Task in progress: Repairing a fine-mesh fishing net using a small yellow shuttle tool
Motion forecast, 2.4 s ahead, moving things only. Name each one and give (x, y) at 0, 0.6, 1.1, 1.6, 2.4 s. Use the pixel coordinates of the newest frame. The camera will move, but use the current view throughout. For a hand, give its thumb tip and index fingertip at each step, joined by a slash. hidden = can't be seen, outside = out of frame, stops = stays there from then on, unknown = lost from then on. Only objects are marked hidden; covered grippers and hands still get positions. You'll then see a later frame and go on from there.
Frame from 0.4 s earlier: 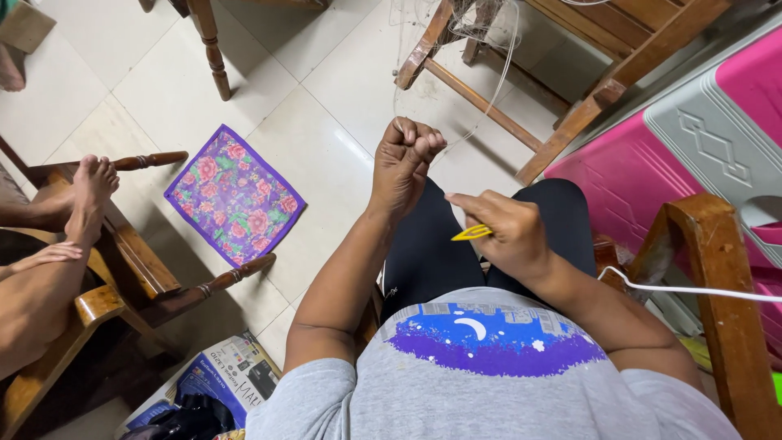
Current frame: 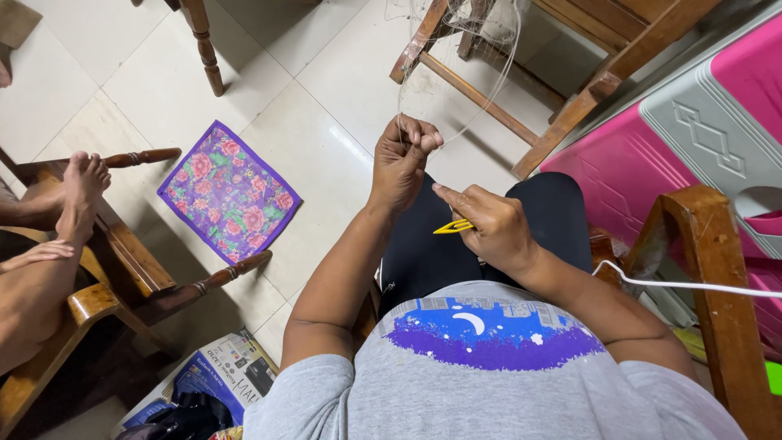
yellow netting shuttle: (458, 226) (454, 231) (469, 157) (463, 144) (487, 141)
left hand: (434, 137)/(416, 140) (440, 140)/(414, 137) (429, 133)/(406, 136) (438, 139)/(414, 138) (415, 125)/(396, 127)
right hand: (455, 201)/(434, 190) (451, 204)/(427, 190) (476, 158)/(452, 159) (458, 137)/(472, 107) (486, 120)/(484, 115)

